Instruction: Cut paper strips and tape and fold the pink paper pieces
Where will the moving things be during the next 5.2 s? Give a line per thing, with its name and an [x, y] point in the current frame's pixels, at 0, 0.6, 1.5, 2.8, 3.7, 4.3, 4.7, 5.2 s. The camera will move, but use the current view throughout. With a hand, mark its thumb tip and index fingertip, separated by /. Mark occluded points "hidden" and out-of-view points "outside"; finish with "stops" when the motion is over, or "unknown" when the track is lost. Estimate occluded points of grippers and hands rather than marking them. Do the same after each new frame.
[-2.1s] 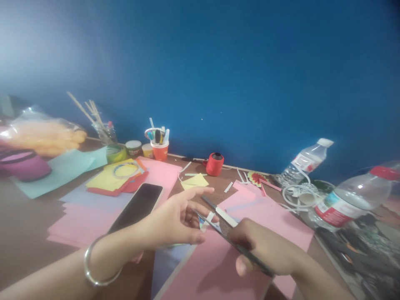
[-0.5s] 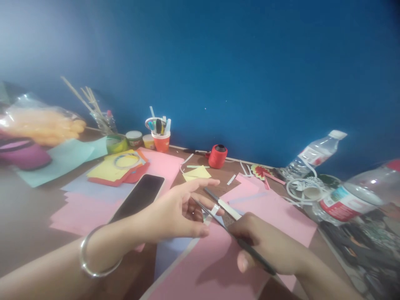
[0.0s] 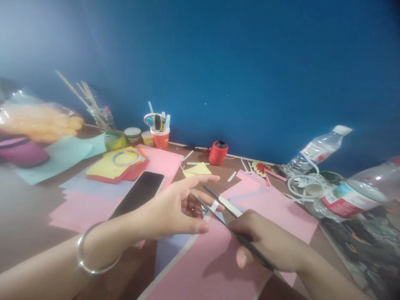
black-handled scissors: [233, 227] [251, 212] [261, 218] stops
pink paper sheet with taped edges: [206, 265] [208, 263] [206, 269] [209, 263] [223, 249] [224, 273] [220, 277] [218, 279]
white tape roll: [210, 210] [210, 210] [222, 218] [252, 191] stops
white tape backing strip: hidden hidden hidden hidden [211, 195] [212, 209] hidden hidden
left hand: [210, 231]/[217, 180] [206, 225]/[213, 178] [194, 243]/[219, 197] [197, 205]/[197, 194] [190, 198]/[188, 190] [207, 215]/[203, 218] [205, 221]/[208, 221] [202, 229]/[209, 232]
right hand: [233, 264]/[251, 248] [243, 230]/[254, 231] [229, 212]/[231, 217] [216, 218]/[213, 213] [237, 192]/[235, 191] [218, 211]/[215, 209] [222, 220]/[212, 221] [218, 224]/[216, 235]

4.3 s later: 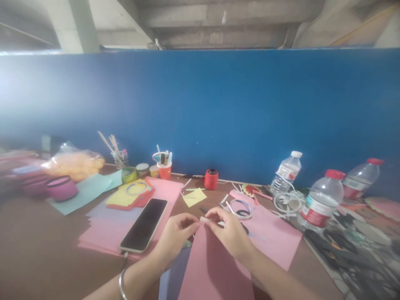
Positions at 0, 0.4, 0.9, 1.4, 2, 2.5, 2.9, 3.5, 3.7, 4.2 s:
pink paper sheet with taped edges: [214, 267] [211, 269] [210, 272] [209, 272] [218, 253] [214, 265] [219, 274] [221, 281] [219, 280] [218, 277]
lavender paper strip: [255, 235] [255, 235] [255, 235] [255, 235] [255, 235] [255, 235] [255, 235] [255, 226] [256, 223] [225, 241]
white tape backing strip: [204, 220] hidden hidden hidden [236, 204] hidden hidden hidden hidden hidden
left hand: [201, 224]/[199, 228] [200, 230]/[203, 231] [198, 237]/[203, 238] [197, 237]/[202, 238] [188, 219]/[188, 225] [192, 229]/[191, 229] [191, 240]/[194, 228] [184, 249]/[196, 238] [184, 242]/[191, 235] [205, 247]/[207, 247]
right hand: [209, 221]/[207, 220] [211, 226]/[204, 227] [209, 231]/[208, 239] [210, 232]/[207, 238] [250, 192]/[251, 193] [305, 177]/[295, 173] [257, 228]/[255, 226] [260, 229]/[260, 227] [266, 231]/[267, 229] [242, 252]/[233, 243]

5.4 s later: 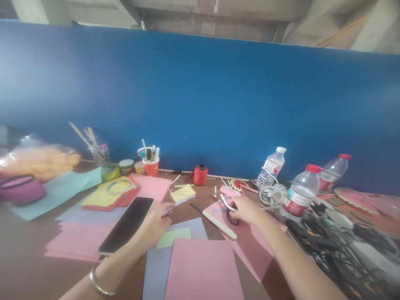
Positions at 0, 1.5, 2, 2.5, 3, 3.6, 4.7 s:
lavender paper strip: hidden hidden [213, 203] [180, 218] [189, 201] [190, 212] [227, 258]
left hand: [170, 218]/[175, 206] [198, 296]/[207, 298] [187, 223]/[192, 219] [176, 210]/[174, 218] [164, 200]/[167, 201] [172, 206]/[177, 206] outside/[186, 267]

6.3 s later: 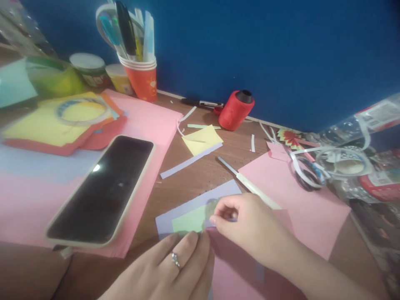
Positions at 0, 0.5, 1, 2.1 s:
lavender paper strip: [211, 223] [211, 223] [212, 222] [223, 222]
left hand: [196, 273]/[210, 252] [200, 280]/[211, 257] [200, 281]/[211, 253] unknown
right hand: [218, 217]/[219, 228] [218, 218]/[219, 227] [217, 218]/[219, 229] [228, 222]/[232, 224]

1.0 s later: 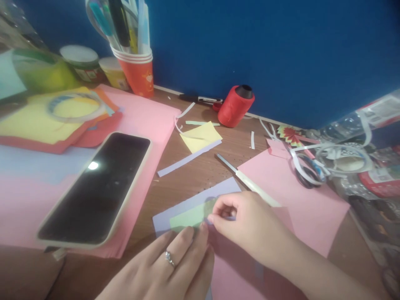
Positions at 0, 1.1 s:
lavender paper strip: [211, 221] [221, 221]
right hand: [215, 217]/[217, 227] [226, 220]/[230, 223]

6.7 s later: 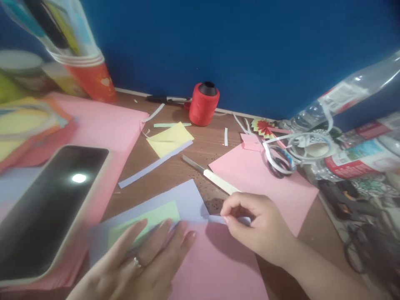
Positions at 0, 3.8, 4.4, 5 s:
lavender paper strip: [214, 218] [223, 213] [218, 214] [218, 214]
right hand: [229, 218]/[226, 221] [246, 213]/[237, 205] unknown

